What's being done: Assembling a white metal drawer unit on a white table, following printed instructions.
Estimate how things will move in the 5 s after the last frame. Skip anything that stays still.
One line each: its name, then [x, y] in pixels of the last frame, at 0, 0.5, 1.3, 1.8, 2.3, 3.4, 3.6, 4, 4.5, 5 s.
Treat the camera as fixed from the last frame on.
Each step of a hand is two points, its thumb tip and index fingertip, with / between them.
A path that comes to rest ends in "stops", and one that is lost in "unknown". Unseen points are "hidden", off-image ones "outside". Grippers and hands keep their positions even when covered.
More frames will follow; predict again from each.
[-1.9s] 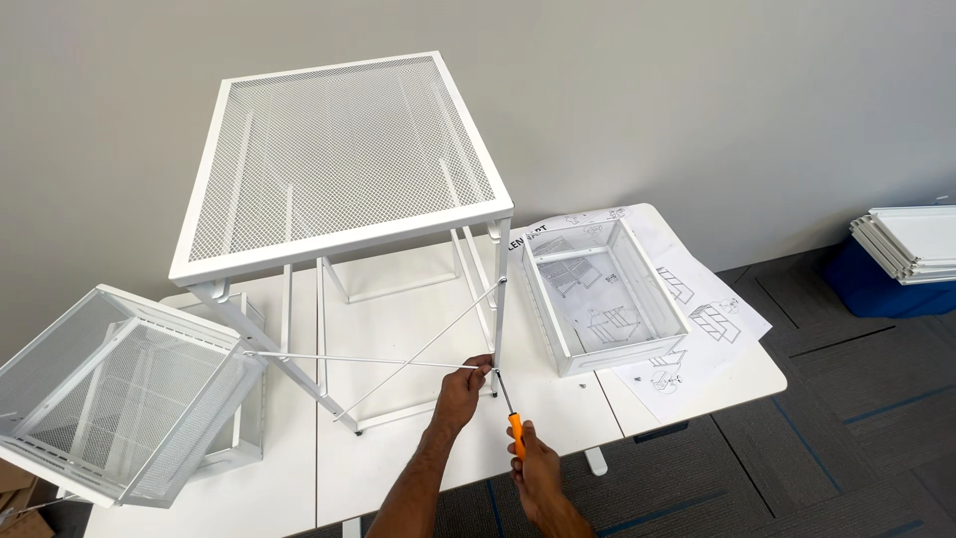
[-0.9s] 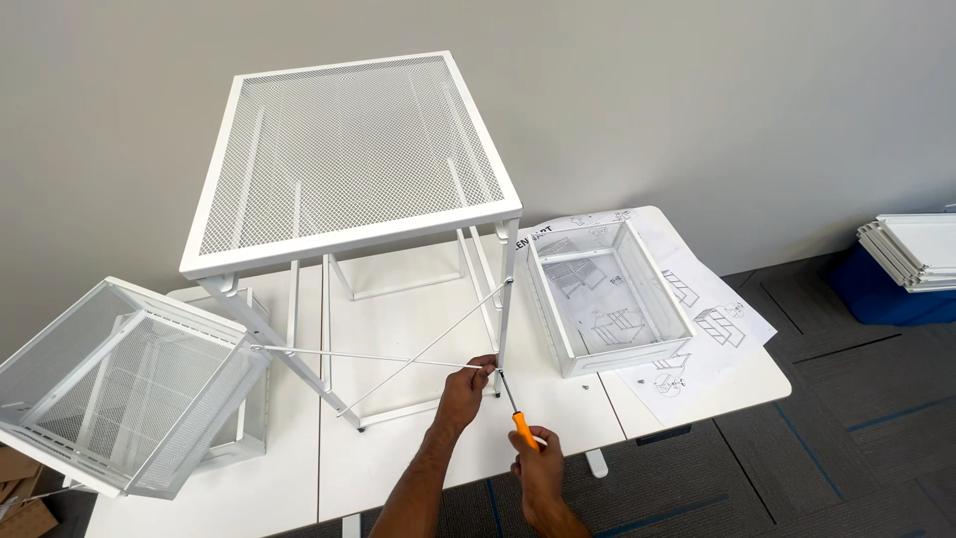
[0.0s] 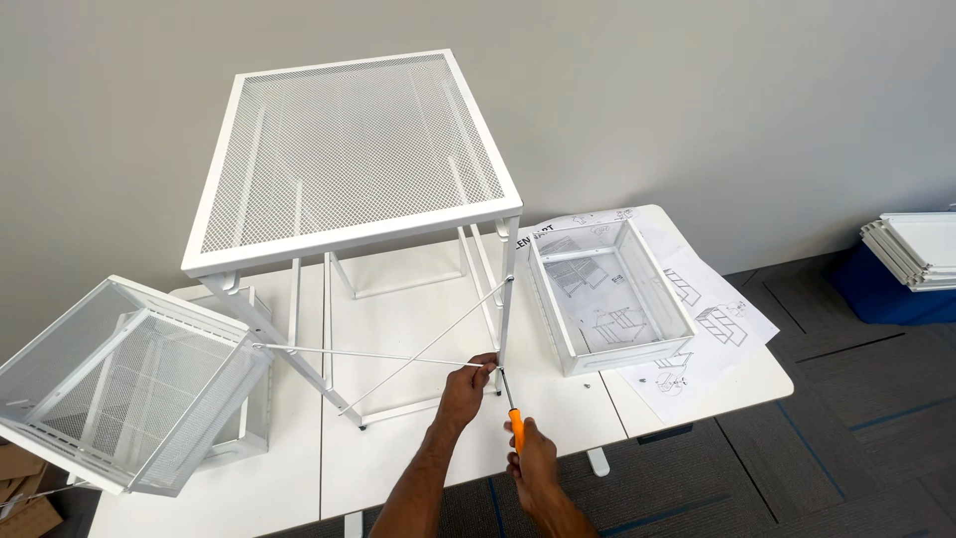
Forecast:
orange-handled screwdriver: [515, 417] [520, 414] [519, 414] [520, 418] [544, 436] [549, 469] [470, 495] outside [385, 504] [414, 447]
small metal screw: [586, 386] [586, 386] [586, 386] [586, 386] [586, 386] [507, 428] [416, 460] [300, 511] [319, 469] [351, 423]
left hand: [489, 366]/[499, 362] [488, 364]/[501, 361] [488, 363]/[500, 360] [488, 367]/[500, 370] [497, 381]/[499, 377] [505, 431]/[520, 422] [411, 450]/[422, 441] [315, 492]/[329, 481] [332, 453]/[346, 443] [343, 411]/[359, 410]
right hand: [529, 420]/[501, 426] [518, 418]/[521, 415] [529, 410]/[503, 419] [527, 410]/[509, 419] [544, 440]/[526, 442] [551, 470]/[548, 465] [472, 506]/[474, 490] outside/[379, 537] [387, 528]/[389, 498] [419, 457]/[416, 434]

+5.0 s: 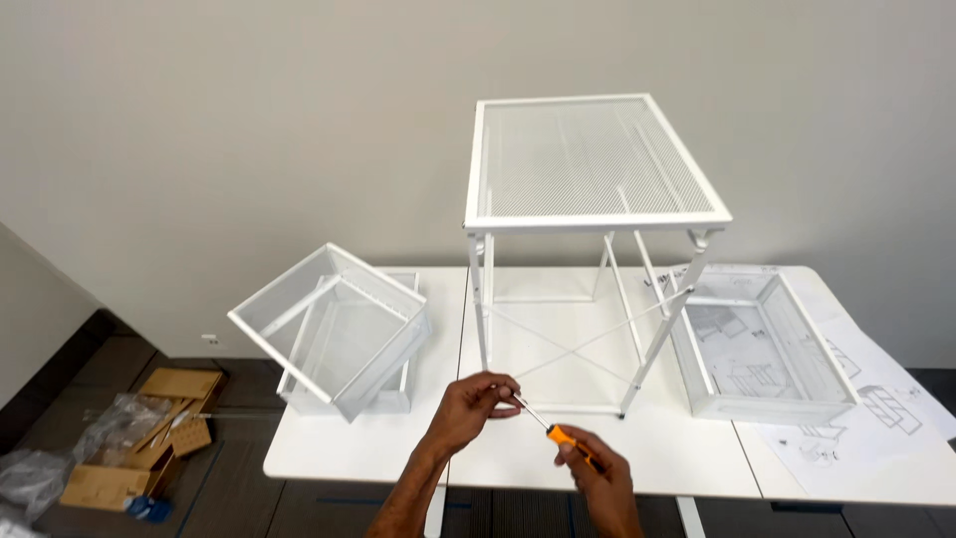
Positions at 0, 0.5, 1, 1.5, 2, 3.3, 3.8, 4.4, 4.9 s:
orange-handled screwdriver: [556, 433] [543, 420] [534, 406] [501, 362] [502, 354] [486, 354] stops
small metal screw: [514, 393] [514, 360] [505, 340] [479, 305] [481, 298] stops
left hand: [504, 383]/[517, 386] [515, 382]/[512, 331] [501, 310]/[497, 289] [492, 306]/[501, 299] [500, 305]/[501, 304] [498, 305]/[502, 308] stops
right hand: [561, 442]/[557, 424] [552, 434]/[544, 415] [531, 429]/[541, 406] [496, 384]/[510, 361] [498, 374]/[511, 353] [481, 374]/[495, 357] [474, 378]/[500, 357] [471, 358]/[495, 351] [489, 349]/[484, 361]

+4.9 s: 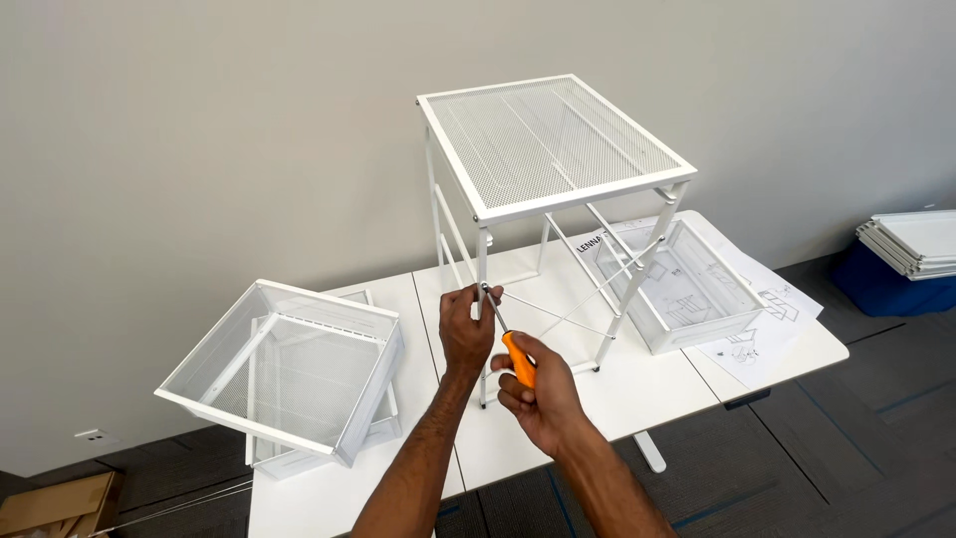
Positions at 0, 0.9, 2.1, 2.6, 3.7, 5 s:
right hand: [518, 338]/[516, 351] [525, 360]/[527, 334] [527, 343]/[522, 345] [542, 340]/[522, 342] [515, 348]/[524, 336] [507, 341]/[516, 334]

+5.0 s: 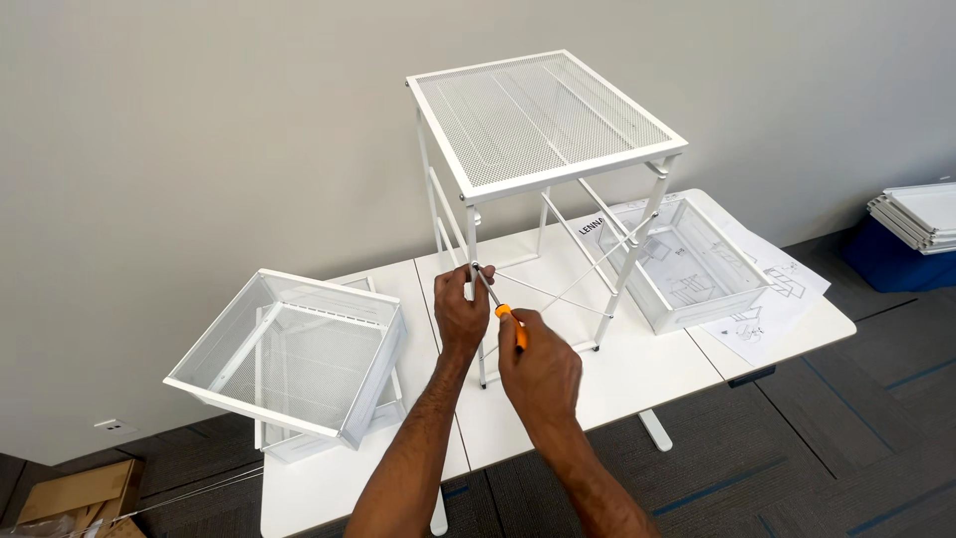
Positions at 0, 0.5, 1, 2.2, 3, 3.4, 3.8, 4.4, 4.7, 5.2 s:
right hand: [506, 320]/[515, 313] [507, 333]/[509, 314] [501, 329]/[514, 308] [515, 314]/[511, 310] [514, 324]/[509, 306] [510, 314]/[504, 307] [495, 325]/[500, 306] [501, 303]/[491, 303] [506, 337]/[515, 308] [500, 317]/[498, 305]

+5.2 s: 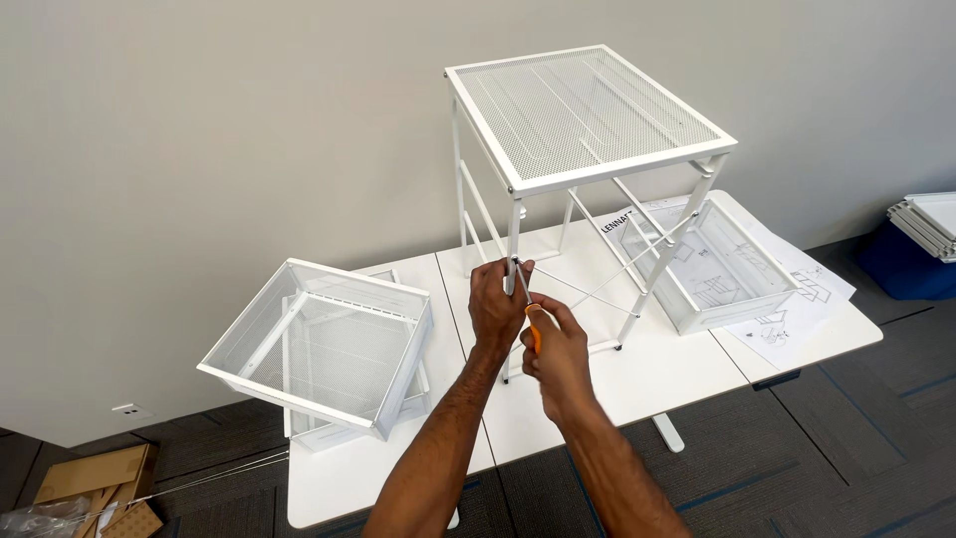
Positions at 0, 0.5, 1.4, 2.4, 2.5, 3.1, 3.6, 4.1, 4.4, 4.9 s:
orange-handled screwdriver: [532, 311] [535, 321] [799, 397] [762, 401] [739, 417] [621, 502] [607, 443] [579, 442] [565, 433] [553, 419]
small metal screw: [748, 335] [748, 335] hidden [760, 346] [756, 372] [626, 503] [620, 402] [574, 388] [549, 374] [529, 353]
left hand: [529, 264]/[517, 269] [526, 264]/[517, 270] [719, 365]/[717, 360] [693, 365]/[691, 357] [674, 380]/[671, 370] [570, 447]/[567, 434] [549, 411]/[536, 387] [499, 351]/[486, 329] [510, 361]/[493, 341] [506, 349]/[500, 346]
right hand: [536, 310]/[531, 299] [547, 316]/[521, 317] [806, 404]/[800, 397] [771, 407]/[756, 394] [748, 427]/[733, 410] [633, 525]/[621, 492] [617, 458]/[605, 442] [589, 455]/[581, 442] [567, 446]/[565, 438] [556, 426]/[554, 420]

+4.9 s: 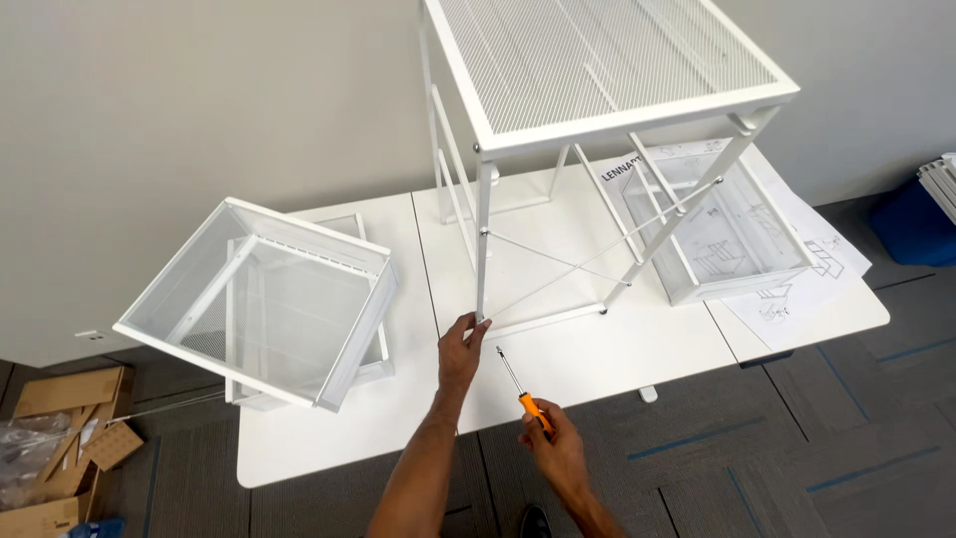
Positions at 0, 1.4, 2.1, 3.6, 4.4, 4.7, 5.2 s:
orange-handled screwdriver: [526, 400] [496, 373] [487, 375] [489, 369] stops
small metal screw: [499, 351] [481, 328] stops
left hand: [483, 318]/[478, 313] [473, 285]/[474, 276] [478, 285]/[471, 277] [474, 282]/[477, 274] stops
right hand: [528, 411]/[528, 399] [497, 383]/[496, 376] [489, 380]/[478, 373] [495, 370]/[480, 385] [501, 361]/[479, 372] [496, 369]/[495, 370] [493, 371]/[496, 375]

